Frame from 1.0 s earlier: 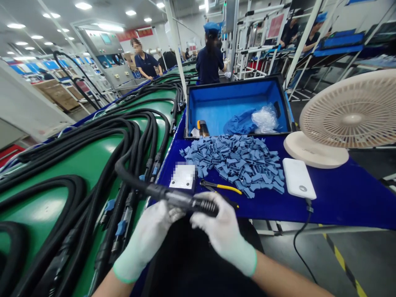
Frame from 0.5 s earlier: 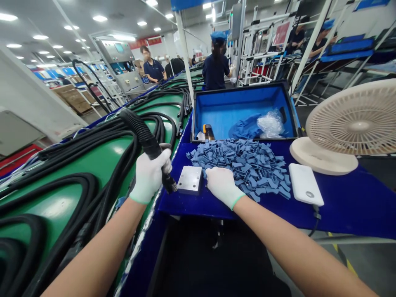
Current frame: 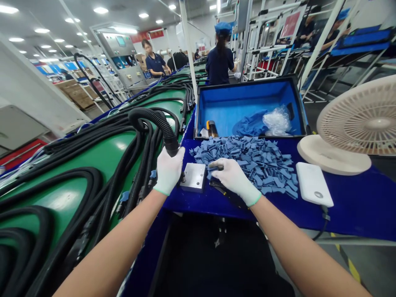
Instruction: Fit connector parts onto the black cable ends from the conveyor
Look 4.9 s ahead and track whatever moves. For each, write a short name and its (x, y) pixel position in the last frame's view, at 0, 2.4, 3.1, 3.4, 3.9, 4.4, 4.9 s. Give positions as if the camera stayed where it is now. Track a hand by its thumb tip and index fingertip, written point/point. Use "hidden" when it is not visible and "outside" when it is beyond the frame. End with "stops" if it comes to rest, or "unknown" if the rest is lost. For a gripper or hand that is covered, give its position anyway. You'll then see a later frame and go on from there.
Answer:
black hose with connector end: hidden (70, 231) (116, 221) (117, 209) (119, 210) (121, 209) (126, 203)
yellow-handled pliers: (228, 195) (228, 195) (222, 192) (196, 196) (193, 200) (201, 198) (208, 196)
left hand: (185, 149)/(182, 149) (90, 233)/(90, 221) (172, 205)/(174, 200) (170, 195)/(172, 186) (173, 197)/(176, 187) (185, 186)/(188, 178) (190, 186)/(188, 174)
right hand: (215, 173)/(208, 168) (151, 283)/(137, 248) (231, 200)/(232, 199) (212, 208)/(193, 205) (201, 213)/(185, 212) unknown

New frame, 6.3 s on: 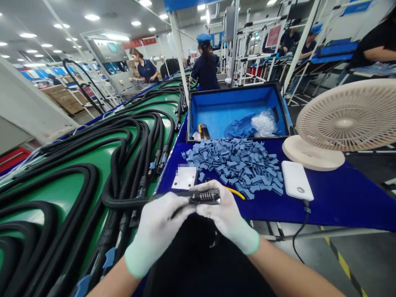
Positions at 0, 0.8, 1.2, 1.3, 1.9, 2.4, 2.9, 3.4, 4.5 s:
black hose with connector end: (130, 203) (144, 139) (156, 140) (159, 140) (156, 139) (88, 167) hidden hidden hidden
black hose with connector end: hidden hidden hidden hidden hidden hidden hidden (52, 232) (119, 217)
yellow-handled pliers: (234, 192) (234, 192) (234, 192) hidden hidden hidden hidden hidden (217, 189)
small blue plastic clip: hidden (221, 175) (201, 176) (191, 175) (175, 169) (118, 207) hidden hidden hidden
left hand: (188, 205)/(190, 199) (168, 150)/(167, 148) unknown
right hand: (197, 212)/(199, 193) (224, 178)/(217, 177) (202, 180)/(196, 176) (191, 180)/(186, 178) (171, 178)/(183, 175) (173, 182)/(175, 179) (175, 180)/(174, 178) (165, 194)/(162, 192) (225, 202)/(225, 203)

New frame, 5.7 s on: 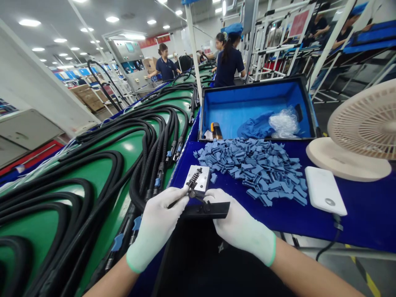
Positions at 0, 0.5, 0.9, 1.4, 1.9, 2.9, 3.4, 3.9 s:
black hose with connector end: (138, 200) (142, 197) (142, 197) (147, 197) (150, 212) hidden (166, 136) (171, 139)
yellow-handled pliers: (203, 196) (208, 198) (208, 197) (232, 204) stops
small blue plastic clip: (213, 178) (213, 178) (213, 178) (213, 178) (213, 178) hidden (212, 173) (195, 168)
left hand: (187, 197)/(190, 193) (197, 182)/(198, 175) (198, 183)/(199, 174) (204, 195)/(206, 185) (211, 212)/(221, 213) unknown
right hand: (214, 209)/(200, 206) (213, 209)/(204, 205) (215, 205)/(208, 207) (222, 224)/(218, 202) (219, 229)/(213, 191) (218, 185)/(213, 186) (219, 183)/(217, 181) (196, 174)/(196, 175)

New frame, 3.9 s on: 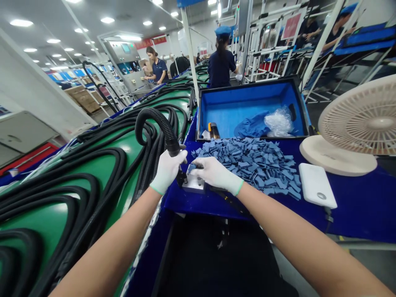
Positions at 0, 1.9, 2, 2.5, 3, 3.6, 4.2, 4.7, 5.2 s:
black hose with connector end: hidden (108, 202) (119, 199) (136, 208) (136, 195) (141, 195) (140, 190) (146, 186) (151, 186)
yellow-handled pliers: (226, 197) (226, 197) (226, 197) (224, 195) (202, 193) (203, 194) (209, 196) (208, 193) (227, 196)
right hand: (194, 172)/(194, 174) (165, 265)/(155, 228) (180, 263)/(166, 236) (235, 208)/(233, 206) (213, 209)/(192, 201) (212, 215)/(194, 207) (210, 210)/(206, 198) (215, 206)/(213, 199) (217, 213)/(215, 194)

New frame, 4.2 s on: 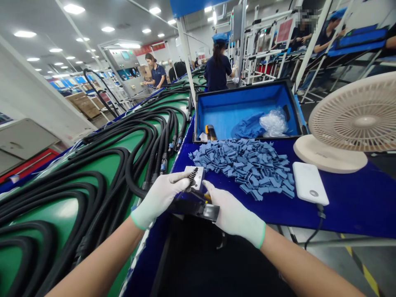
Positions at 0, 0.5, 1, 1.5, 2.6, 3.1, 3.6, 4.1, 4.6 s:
black hose with connector end: (136, 191) (142, 187) (146, 186) (149, 200) hidden (160, 140) (171, 140) (169, 140) (77, 234)
yellow-handled pliers: (204, 196) (204, 194) (224, 196) stops
small blue plastic clip: hidden hidden hidden hidden hidden (205, 163) (190, 169) (181, 170) outside
left hand: (191, 178)/(195, 173) (193, 176)/(194, 171) (198, 195)/(204, 186) (204, 205)/(215, 198) unknown
right hand: (204, 209)/(200, 198) (210, 205)/(208, 198) (211, 212)/(209, 193) (211, 220)/(205, 189) (205, 160)/(208, 157) (204, 166)/(202, 164) (190, 173)/(191, 175) (178, 177)/(186, 178) (184, 179)/(183, 179)

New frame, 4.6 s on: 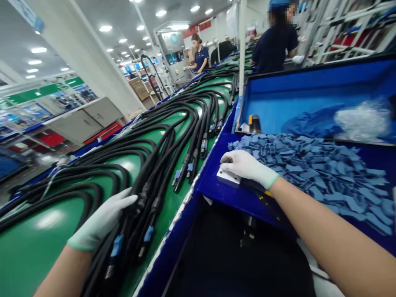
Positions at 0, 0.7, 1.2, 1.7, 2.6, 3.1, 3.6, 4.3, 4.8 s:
black hose with connector end: hidden (109, 217) (118, 205) (135, 186) (167, 189) (171, 187) (171, 180) (174, 179) (177, 185)
yellow-handled pliers: (264, 196) (264, 196) (264, 196) (264, 196) (255, 193) (243, 195) (247, 191) (253, 185) hidden
left hand: (140, 194)/(143, 188) (118, 235)/(119, 222) unknown
right hand: (225, 166)/(223, 166) (222, 167)/(223, 166) (224, 168)/(221, 163) (190, 245)/(182, 212) (266, 202)/(257, 201) (255, 209)/(233, 193) unknown

